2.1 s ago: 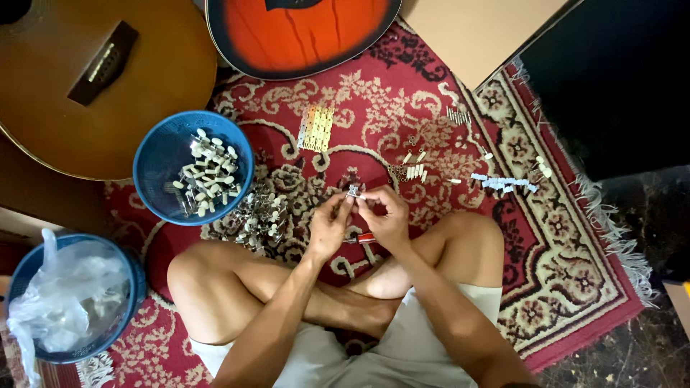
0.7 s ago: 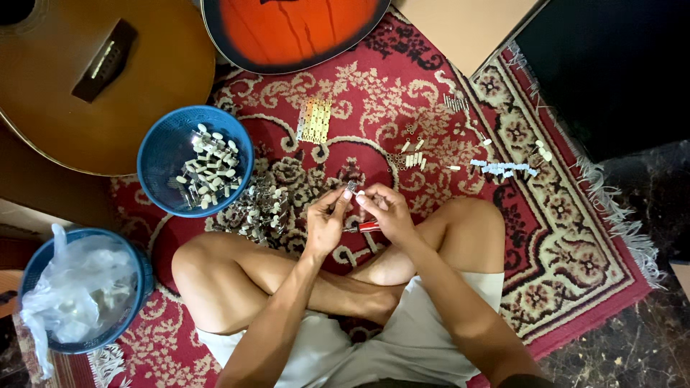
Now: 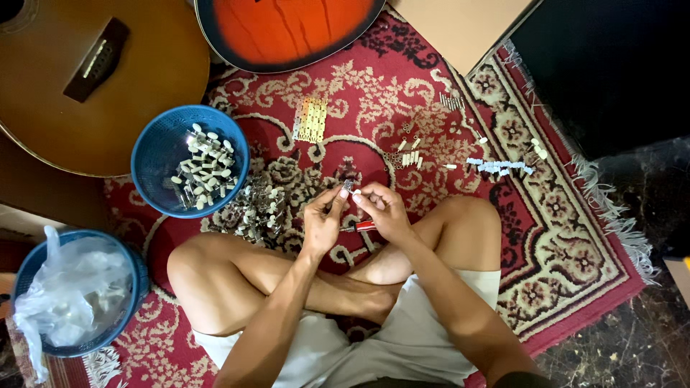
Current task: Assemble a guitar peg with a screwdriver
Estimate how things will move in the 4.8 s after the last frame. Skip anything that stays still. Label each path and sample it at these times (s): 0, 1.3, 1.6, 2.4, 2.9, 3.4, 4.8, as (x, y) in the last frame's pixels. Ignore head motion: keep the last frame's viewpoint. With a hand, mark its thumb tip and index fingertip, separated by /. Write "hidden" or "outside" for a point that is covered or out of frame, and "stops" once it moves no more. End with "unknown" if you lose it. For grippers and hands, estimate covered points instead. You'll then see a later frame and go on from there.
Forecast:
metal tuner plate with white-knob peg: (347, 189) (337, 189) (338, 191) (357, 208) (354, 207) (350, 208) (338, 201)
left hand: (343, 191)/(348, 186) (333, 181)/(332, 183) (333, 182)/(334, 183) (351, 203)/(350, 196) (351, 200)/(345, 195) (348, 198)/(343, 192) (334, 188)/(331, 181)
right hand: (355, 198)/(356, 198) (440, 100)/(446, 98) (419, 94)/(424, 94) (360, 193)/(362, 188) (355, 205)/(354, 192) (351, 197)/(354, 200) (409, 131)/(406, 128)

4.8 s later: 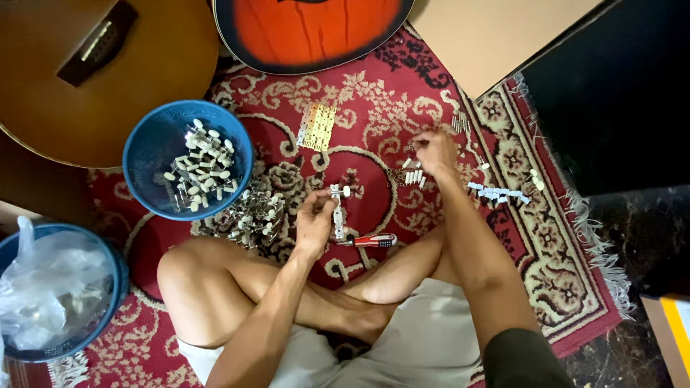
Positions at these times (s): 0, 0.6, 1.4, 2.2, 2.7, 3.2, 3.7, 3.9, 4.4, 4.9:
metal tuner plate with white-knob peg: (337, 212) (324, 211) (325, 211) (341, 215) (344, 217) (346, 213) (344, 225) (344, 229) (304, 198) (324, 211)
left hand: (334, 198)/(332, 191) (320, 199)/(318, 191) (321, 200)/(318, 192) (338, 207)/(336, 197) (344, 215)/(342, 201) (343, 214)/(343, 200) (343, 220)/(342, 210) (345, 223)/(344, 213) (300, 192)/(295, 183) (322, 206)/(317, 194)
right hand: (413, 147)/(411, 143) (359, 204)/(359, 199) (360, 202)/(362, 195) (351, 209)/(353, 201) (348, 209)/(347, 203) (348, 209)/(348, 205) (357, 214)/(339, 209) (357, 216)/(346, 216) (341, 225)/(340, 220) (348, 215)/(348, 208)

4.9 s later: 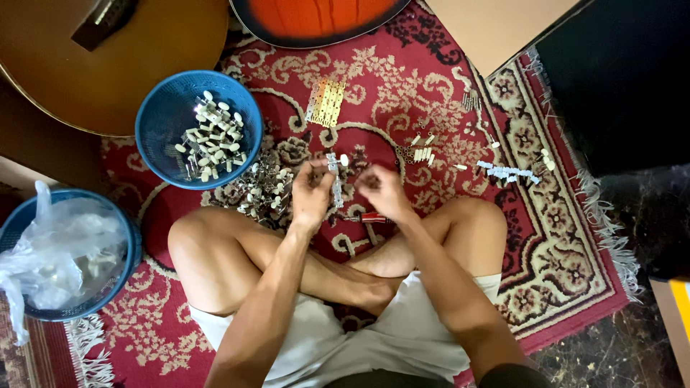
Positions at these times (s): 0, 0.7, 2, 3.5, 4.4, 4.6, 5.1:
metal tuner plate with white-knob peg: (335, 180) (351, 189) (343, 188) (351, 194) stops
left hand: (333, 175)/(328, 164) (355, 186)/(349, 174) (339, 177)/(336, 169) (350, 187)/(348, 176) stops
right hand: (358, 188)/(358, 181) (361, 178)/(357, 180) (372, 181)/(375, 175) (360, 182)/(367, 154) (361, 187)/(358, 157) (360, 186)/(358, 158) (363, 185)/(359, 182)

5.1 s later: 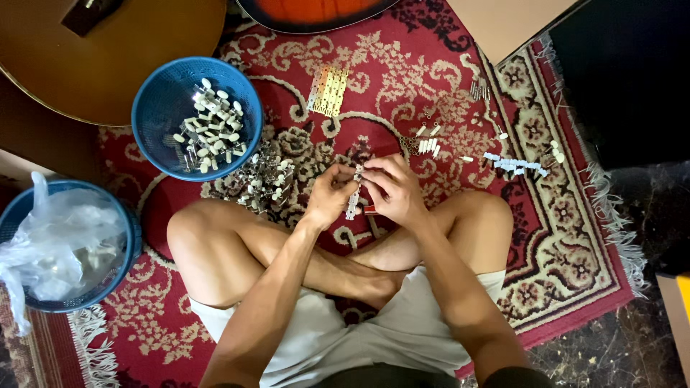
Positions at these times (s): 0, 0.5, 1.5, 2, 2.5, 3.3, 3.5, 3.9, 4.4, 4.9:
stars-and-stripes screwdriver: (371, 209) (371, 209) (371, 209) (371, 209) (379, 200) (380, 158) (377, 158) (376, 159) stops
right hand: (365, 179)/(362, 176) (365, 178)/(365, 186) (366, 181)/(360, 182) (387, 167)/(386, 168) (389, 215)/(388, 199) (381, 169)/(394, 137) (376, 171)/(388, 140) (378, 172)/(387, 141) (378, 171)/(388, 141) (380, 173)/(380, 146)

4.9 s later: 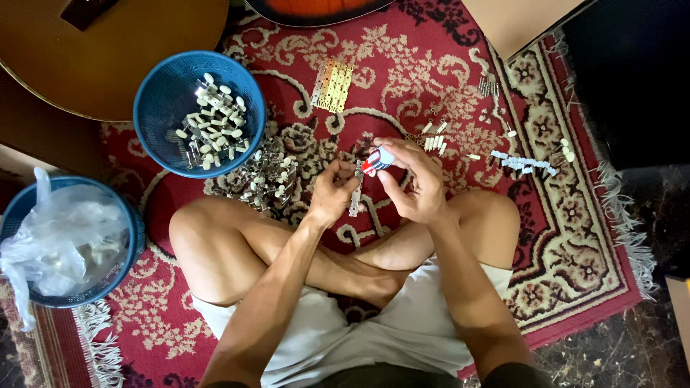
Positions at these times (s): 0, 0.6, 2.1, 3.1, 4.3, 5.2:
metal tuner plate with white-knob peg: (356, 190) (355, 190) (357, 188) (356, 188) (346, 162) (350, 163)
stars-and-stripes screwdriver: (375, 162) (373, 164) (368, 161) (365, 164) (380, 180) (379, 183)
left hand: (354, 181)/(354, 169) (355, 179)/(354, 168) (355, 179)/(354, 169) (356, 179)/(354, 167) (342, 168)/(340, 160) (346, 170)/(346, 160)
right hand: (383, 172)/(385, 144) (376, 171)/(379, 152) (373, 166)/(375, 147) (372, 170)/(368, 154) (380, 185)/(381, 171) (377, 188)/(383, 180)

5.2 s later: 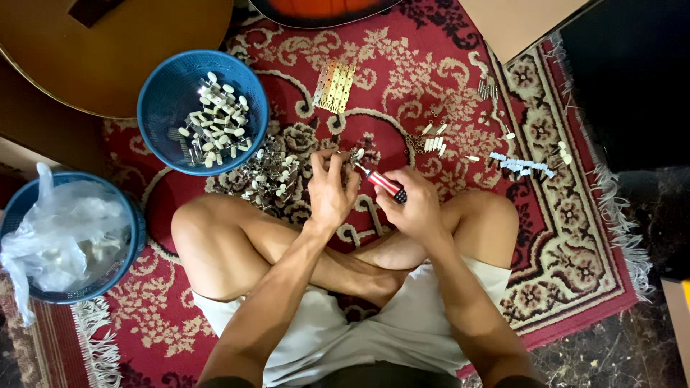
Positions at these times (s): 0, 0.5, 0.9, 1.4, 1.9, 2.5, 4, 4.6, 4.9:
metal tuner plate with white-knob peg: (351, 162) (352, 162) (353, 162) (356, 164) (357, 188) stops
stars-and-stripes screwdriver: (381, 181) (382, 182) (383, 183) (382, 178) (369, 154) (358, 150) (359, 154) stops
right hand: (378, 187)/(384, 179) (377, 191)/(391, 172) (377, 191)/(391, 174) (379, 184)/(379, 174) (358, 161)/(363, 130) (352, 160)/(353, 132) (361, 162)/(361, 142) (372, 158)/(367, 141) (368, 160)/(367, 145)

